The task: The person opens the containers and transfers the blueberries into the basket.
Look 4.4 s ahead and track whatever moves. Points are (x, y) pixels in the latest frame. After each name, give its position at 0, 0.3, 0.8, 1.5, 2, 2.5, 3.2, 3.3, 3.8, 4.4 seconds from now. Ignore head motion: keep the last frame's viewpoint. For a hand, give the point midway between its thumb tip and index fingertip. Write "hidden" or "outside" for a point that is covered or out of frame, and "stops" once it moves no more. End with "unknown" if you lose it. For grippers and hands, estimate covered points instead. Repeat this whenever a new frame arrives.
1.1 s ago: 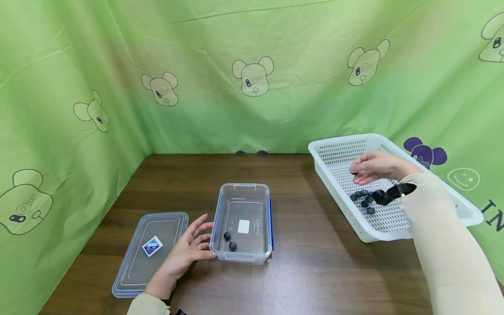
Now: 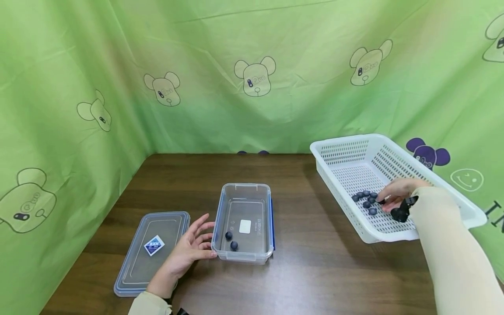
dark blueberry: (229, 236) (229, 236) (229, 236) (229, 236) (229, 236) (229, 236) (229, 235) (229, 235) (230, 234) (246, 205)
right hand: (390, 203) (390, 204) (385, 195) (340, 169) (287, 185) (248, 216) (241, 233) (241, 234) (241, 231) (259, 204)

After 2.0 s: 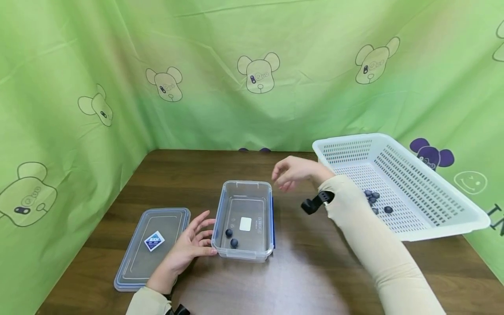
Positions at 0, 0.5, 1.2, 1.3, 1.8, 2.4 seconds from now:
dark blueberry: (228, 233) (228, 233) (229, 233) (230, 233) (230, 232) (247, 203)
right hand: (289, 184) (248, 214) (241, 231) (241, 232) (242, 229) (260, 203)

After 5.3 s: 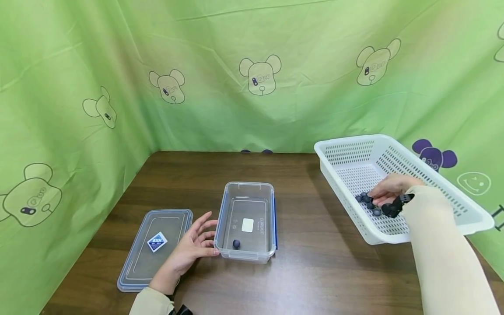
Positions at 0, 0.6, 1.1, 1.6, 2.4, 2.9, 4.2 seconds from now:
dark blueberry: (236, 243) (236, 243) (236, 243) (236, 243) (236, 243) (238, 244) (258, 211)
right hand: (382, 197) (370, 178) (324, 175) (279, 197) (248, 231) (246, 240) (270, 210)

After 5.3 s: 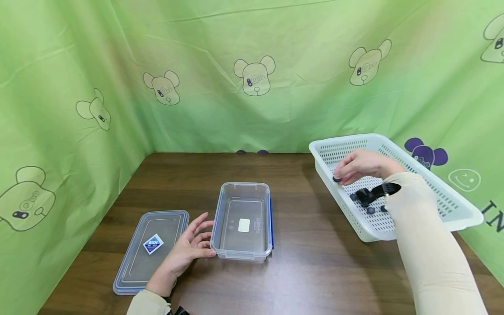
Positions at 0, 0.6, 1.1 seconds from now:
dark blueberry: (337, 179) (372, 191) (378, 199)
right hand: (348, 177) (384, 189) (389, 198)

